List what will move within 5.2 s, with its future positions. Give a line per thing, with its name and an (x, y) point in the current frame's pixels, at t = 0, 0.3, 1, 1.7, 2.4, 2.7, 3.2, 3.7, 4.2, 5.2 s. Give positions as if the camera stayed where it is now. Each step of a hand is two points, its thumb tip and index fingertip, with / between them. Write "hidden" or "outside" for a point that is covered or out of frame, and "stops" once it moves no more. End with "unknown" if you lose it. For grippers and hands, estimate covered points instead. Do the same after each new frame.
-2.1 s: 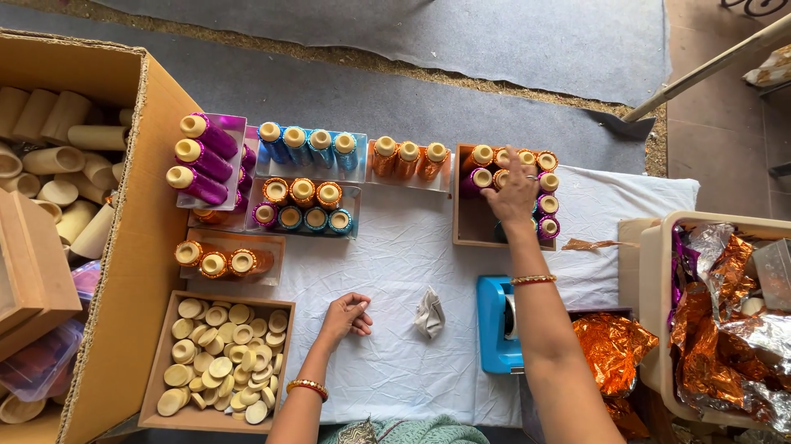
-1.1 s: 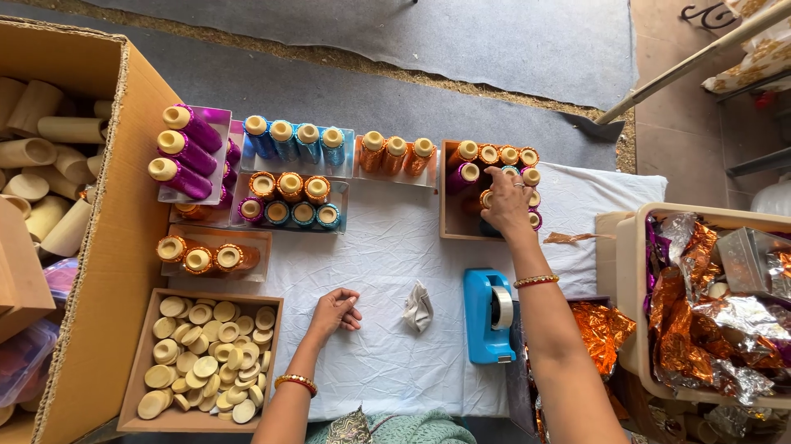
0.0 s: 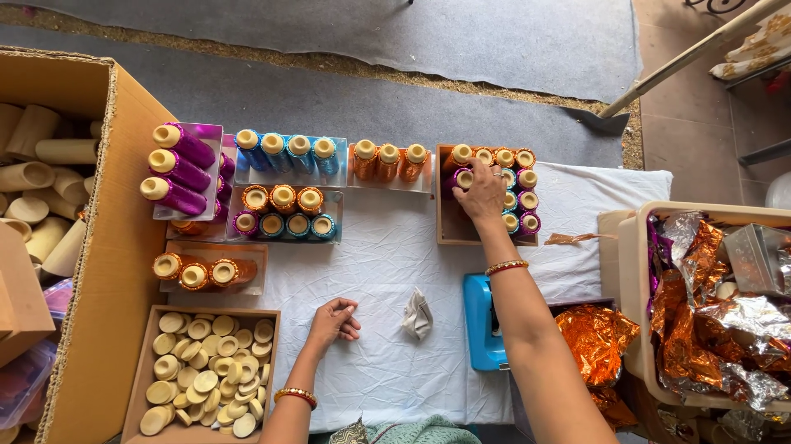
purple foil-wrapped tube: (461, 180) (477, 181) (473, 179) (469, 182) (471, 178) (473, 172) stops
left hand: (352, 306)/(357, 307) (352, 306)/(357, 307) (352, 306)/(357, 307) (351, 307)/(357, 308) (353, 305)/(358, 305) (352, 303)/(358, 303) (357, 306)/(359, 306) (278, 304)/(287, 303) (320, 329)/(330, 316) unknown
right hand: (454, 190)/(469, 163) (472, 190)/(487, 164) (481, 179)/(480, 173) (478, 179)/(474, 169) (480, 179)/(480, 183) (506, 196)/(505, 195) (382, 351)/(374, 335) (420, 323)/(422, 300) (400, 340)/(403, 313) (401, 344)/(402, 320)

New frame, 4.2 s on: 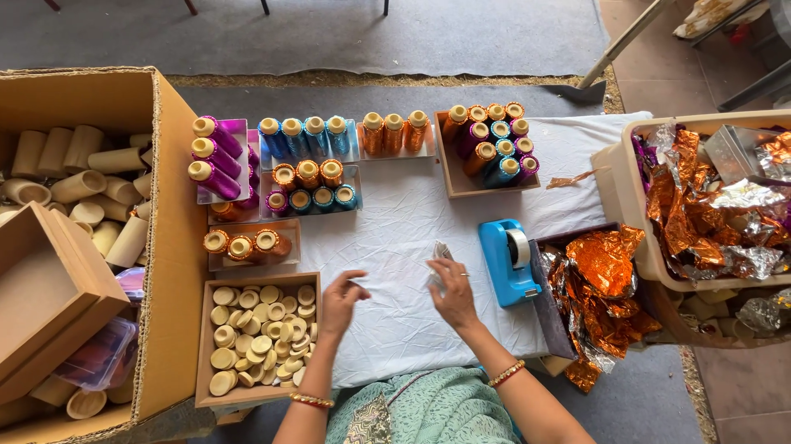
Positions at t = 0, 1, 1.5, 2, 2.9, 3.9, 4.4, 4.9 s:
crinkled orange foil sheet: (606, 260) (606, 260) (606, 260) (606, 260) (609, 227) (600, 235) (607, 248) (607, 248)
right hand: (431, 286)/(430, 261) (432, 292)/(430, 269) (433, 291)/(430, 272) (448, 284)/(445, 268) (572, 248)/(574, 244) (590, 262)/(590, 244) (591, 262)/(597, 245) (395, 308)/(382, 287)

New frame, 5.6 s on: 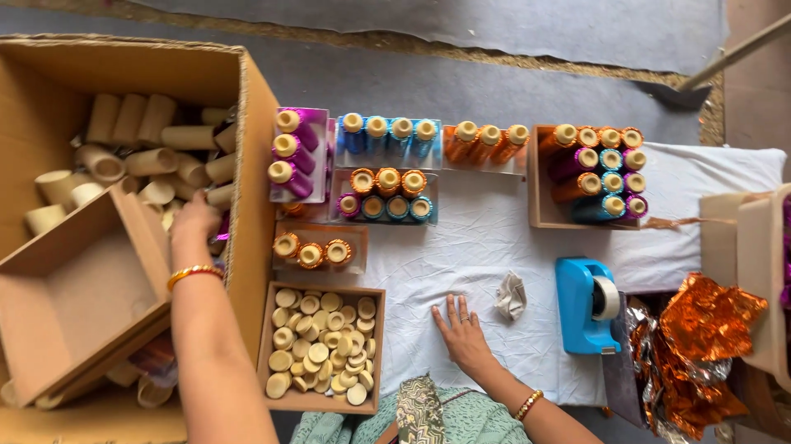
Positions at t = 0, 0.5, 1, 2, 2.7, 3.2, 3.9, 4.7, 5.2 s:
small white wiping cloth: (510, 296) (510, 296) (510, 296) (510, 296) (510, 296) (510, 296) (458, 291) (535, 300) (497, 293)
plain cream tube: hidden hidden (226, 196) (504, 330) (510, 338) (536, 324) (497, 283) (505, 287) (473, 297)
silvery wrapper scrap: hidden hidden (228, 166) (342, 321) hidden hidden hidden hidden hidden
left hand: (210, 216)/(199, 189) (219, 224)/(182, 205) (238, 213)/(216, 197) (344, 312)/(345, 300) (174, 352)/(172, 365) (496, 305)/(477, 289) (438, 294)/(427, 271) (484, 293)/(503, 270) (468, 311)/(463, 291)
right hand: (458, 338)/(434, 305) (459, 332)/(436, 303) (462, 354)/(446, 309) (497, 331)/(495, 314) (502, 342)/(501, 325) (526, 329)/(537, 304) (491, 300)/(506, 266) (525, 308)/(527, 283) (476, 302)/(468, 280)

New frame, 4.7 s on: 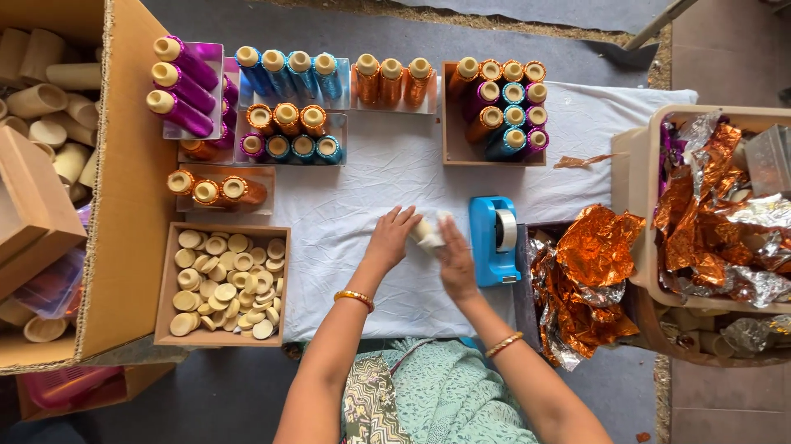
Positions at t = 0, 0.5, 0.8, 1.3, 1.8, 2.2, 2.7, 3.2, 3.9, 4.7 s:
small white wiping cloth: (434, 233) (395, 228) (391, 229) (369, 236) (350, 234) (354, 239) (399, 233) (408, 233) (370, 215) (363, 232)
plain cream tube: (423, 231) (395, 243) (395, 240) (387, 247) (387, 246) (390, 244) (398, 242) (406, 243) (381, 229) (380, 237)
left hand: (404, 237)/(420, 213) (391, 257)/(384, 236) (390, 252)/(379, 230) (387, 256)/(378, 232) (386, 261)/(381, 236) (385, 258)/(381, 237) (390, 251)/(381, 240) (400, 256)/(390, 235) (392, 249)/(368, 211) (374, 247)/(366, 242)
right hand: (441, 250)/(439, 223) (396, 246)/(387, 225) (387, 239)/(387, 222) (390, 249)/(382, 231) (404, 248)/(394, 234) (398, 250)/(384, 238) (399, 249)/(393, 228) (426, 226)/(420, 219) (384, 223)/(379, 200) (394, 250)/(386, 230)

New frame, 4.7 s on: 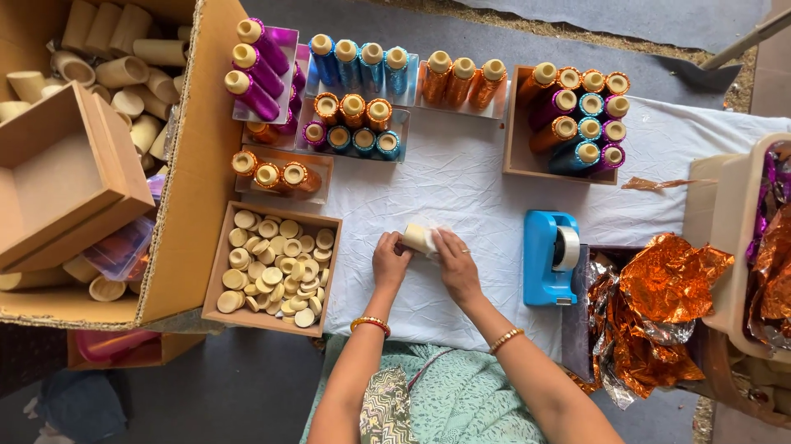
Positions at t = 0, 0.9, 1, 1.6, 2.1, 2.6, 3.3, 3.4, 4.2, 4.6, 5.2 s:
left hand: (413, 247)/(405, 241) (407, 245)/(402, 248) (408, 251)/(403, 252) (413, 263)/(409, 258) (417, 253)/(415, 256) (409, 248)/(410, 249) (408, 258)/(408, 250) (409, 256)/(407, 251) (419, 248)/(416, 248) (416, 247)/(411, 248) (426, 248)/(422, 248)
right hand: (434, 253)/(429, 232) (428, 251)/(412, 226) (437, 254)/(421, 231) (420, 263)/(412, 238) (432, 263)/(422, 238) (420, 252)/(401, 233) (416, 254)/(405, 234) (421, 251)/(410, 232) (442, 250)/(437, 230) (438, 239)/(436, 223) (445, 238)/(445, 225)

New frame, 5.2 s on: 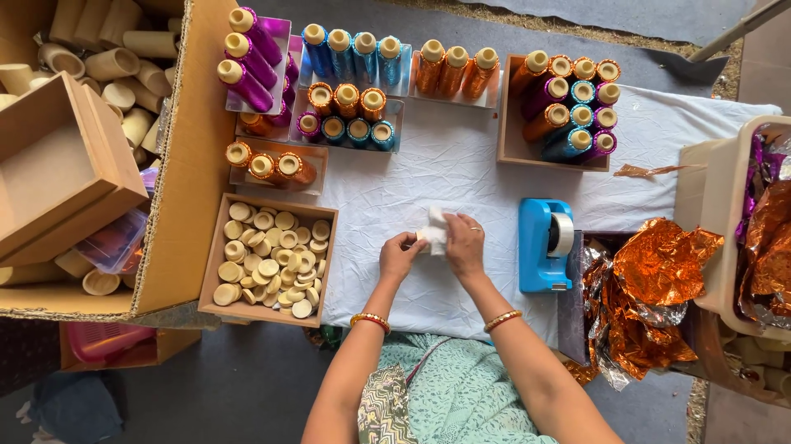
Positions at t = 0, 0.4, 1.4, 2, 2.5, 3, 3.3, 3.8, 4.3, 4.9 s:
small white wiping cloth: (435, 231) (428, 240) (444, 244) (475, 207) (453, 236) (440, 234) (436, 227) (440, 226) (437, 224) (433, 228)
left hand: (425, 241)/(421, 241) (415, 243)/(414, 243) (409, 232)/(422, 241) (423, 250)/(415, 247) (424, 251)/(414, 250) (419, 255)/(412, 249) (416, 241)/(415, 241) stops
right hand: (444, 230)/(443, 218) (438, 235)/(435, 224) (455, 258)/(455, 240) (483, 218)/(482, 208) (443, 248)/(435, 228) (432, 256)/(418, 233) (424, 243)/(416, 223) (426, 240)/(419, 223) (419, 240)/(414, 226) (423, 241)/(417, 230)

